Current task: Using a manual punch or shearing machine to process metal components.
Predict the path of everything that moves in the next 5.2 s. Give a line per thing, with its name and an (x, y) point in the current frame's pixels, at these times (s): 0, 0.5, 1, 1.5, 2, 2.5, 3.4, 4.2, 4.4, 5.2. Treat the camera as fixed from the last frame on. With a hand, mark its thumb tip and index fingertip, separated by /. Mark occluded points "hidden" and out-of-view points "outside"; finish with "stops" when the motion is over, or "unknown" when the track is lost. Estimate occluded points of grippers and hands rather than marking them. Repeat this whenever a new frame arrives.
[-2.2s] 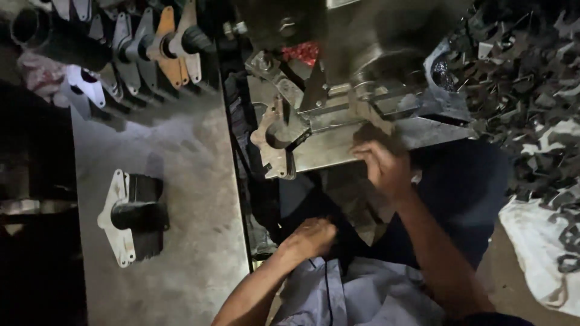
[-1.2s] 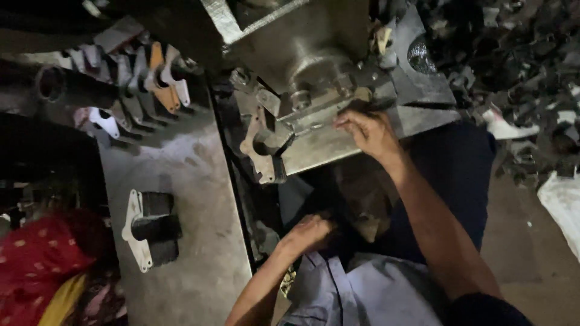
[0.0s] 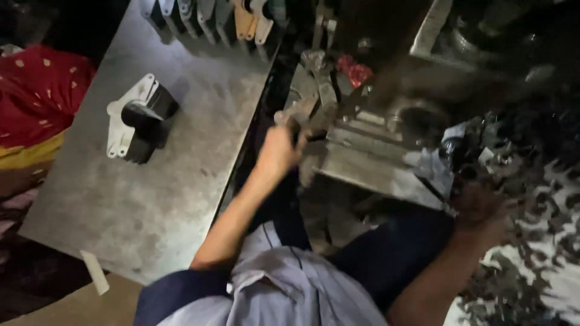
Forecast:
notched metal bracket plate: (304, 145) (355, 149) (353, 151) (358, 149) (352, 144) (393, 155) hidden hidden hidden hidden
notched metal bracket plate: hidden (287, 133) (287, 133) (287, 133) (287, 133) (287, 133) (292, 122) (356, 146) (351, 144) (354, 159)
left hand: (301, 138)/(298, 134) (353, 139)/(345, 154) (336, 176)/(335, 165) (337, 167)/(339, 150) (349, 145)/(350, 143) (340, 158)/(344, 153) (283, 126)/(280, 126) (349, 150)/(343, 156) (336, 172)/(333, 166) (349, 148)/(351, 140)
right hand: (489, 199)/(477, 206) (358, 167)/(350, 178) (362, 167)/(353, 181) (380, 166)/(351, 174) (385, 169)/(376, 162) (387, 167)/(379, 156) (471, 178)/(461, 177) (364, 162)/(356, 168) (362, 160)/(356, 167) (392, 175)/(377, 166)

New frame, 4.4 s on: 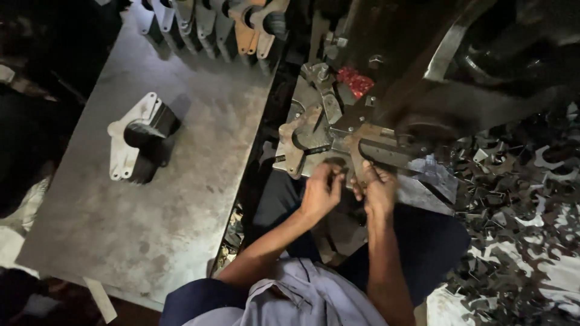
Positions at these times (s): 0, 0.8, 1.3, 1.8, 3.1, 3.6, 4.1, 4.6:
notched metal bracket plate: (354, 147) (358, 161) (396, 156) (419, 148) hidden hidden hidden hidden
notched metal bracket plate: (288, 138) (288, 138) (288, 138) (299, 135) (343, 141) (366, 153) (387, 158) (393, 149)
notched metal bracket plate: hidden hidden hidden hidden (281, 136) (281, 136) (281, 136) (298, 136)
left hand: (341, 175)/(338, 169) (354, 151)/(355, 142) (309, 146)/(307, 137) (288, 124)/(281, 133) (327, 177)/(323, 172) (348, 156)/(353, 144) (349, 168)/(352, 163) (286, 127)/(278, 124)
right hand: (366, 162)/(360, 169) (399, 176)/(382, 168) (391, 165)/(381, 157) (398, 154)/(424, 144) (368, 158)/(361, 160) (395, 160)/(383, 149) (374, 167)/(367, 161) (378, 159)/(402, 149)

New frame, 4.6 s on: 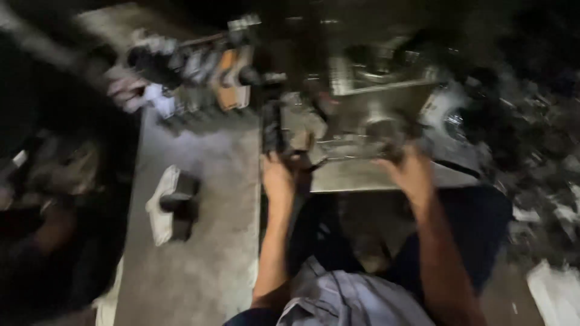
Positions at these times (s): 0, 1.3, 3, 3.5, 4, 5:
notched metal bracket plate: (299, 158) hidden hidden (377, 186) (425, 150) hidden
notched metal bracket plate: hidden (313, 163) (313, 163) (313, 163) (313, 163) (380, 153)
left hand: (285, 154)/(278, 152) (356, 200)/(350, 198) (368, 180)/(365, 178) (370, 200)/(371, 191) (325, 152)/(306, 142) (367, 156)/(367, 164)
right hand: (382, 162)/(406, 146) (285, 138)/(281, 135) unknown

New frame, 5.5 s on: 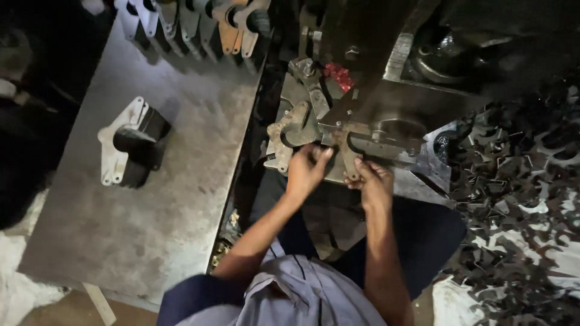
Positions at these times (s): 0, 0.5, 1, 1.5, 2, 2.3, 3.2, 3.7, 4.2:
notched metal bracket plate: (344, 145) (357, 144) (359, 146) (367, 145) (395, 133) hidden hidden hidden hidden
notched metal bracket plate: (277, 135) (277, 135) (277, 135) (277, 135) (294, 137) (326, 142) (351, 178) hidden hidden
left hand: (329, 153)/(320, 157) (342, 151)/(353, 131) (350, 152)/(353, 144) (292, 130)/(267, 120) (300, 134)/(295, 134) (323, 138)/(321, 149) (336, 170)/(341, 157) (324, 164)/(324, 157) (327, 186)/(322, 173)
right hand: (359, 159)/(356, 163) (376, 157)/(358, 157) (371, 157)/(364, 152) (386, 155)/(381, 146) (396, 144)/(402, 145) (465, 160)/(441, 153) (371, 175)/(351, 172) unknown

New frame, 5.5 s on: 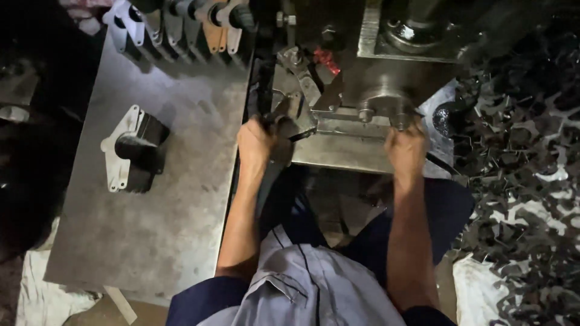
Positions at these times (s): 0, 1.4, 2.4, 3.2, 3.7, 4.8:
notched metal bracket plate: (281, 129) (327, 131) (366, 120) (390, 104) hidden hidden
notched metal bracket plate: hidden (264, 133) (264, 133) (267, 124) (262, 121) (330, 129)
left hand: (272, 123)/(263, 128) (321, 158)/(318, 142) (334, 153)/(339, 148) (264, 124)/(250, 130) (258, 121)/(251, 119) (314, 140)/(311, 148)
right hand: (391, 127)/(394, 125) (369, 140)/(345, 149) (356, 135)/(348, 125) (374, 114)/(382, 106) (408, 127)/(405, 120) (330, 143)/(329, 155)

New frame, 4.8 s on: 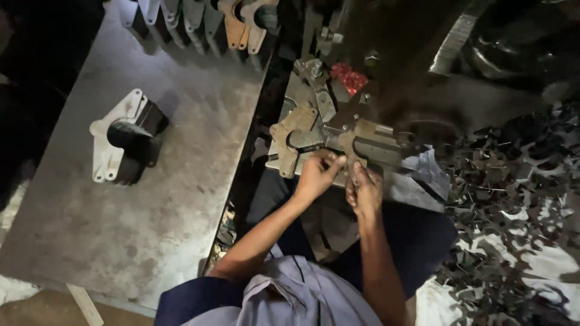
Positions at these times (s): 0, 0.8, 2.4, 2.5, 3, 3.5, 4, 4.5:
notched metal bracket plate: (350, 145) (354, 145) (467, 144) hidden hidden hidden hidden hidden
notched metal bracket plate: (283, 136) (283, 136) (290, 128) (286, 140) (340, 148) (342, 146) (355, 148) (347, 154)
left hand: (343, 156)/(337, 163) (345, 146)/(346, 136) (280, 130)/(270, 129) (275, 126)/(265, 127) (332, 144)/(330, 152) (328, 173)/(324, 171) (333, 169)/(332, 151) (341, 149)/(344, 146)
right hand: (357, 162)/(353, 173) (391, 158)/(370, 146) (445, 165)/(443, 166) (459, 172)/(430, 166) (345, 168)/(333, 177) (353, 158)/(344, 168) (373, 163)/(346, 168) (376, 178)/(365, 170)

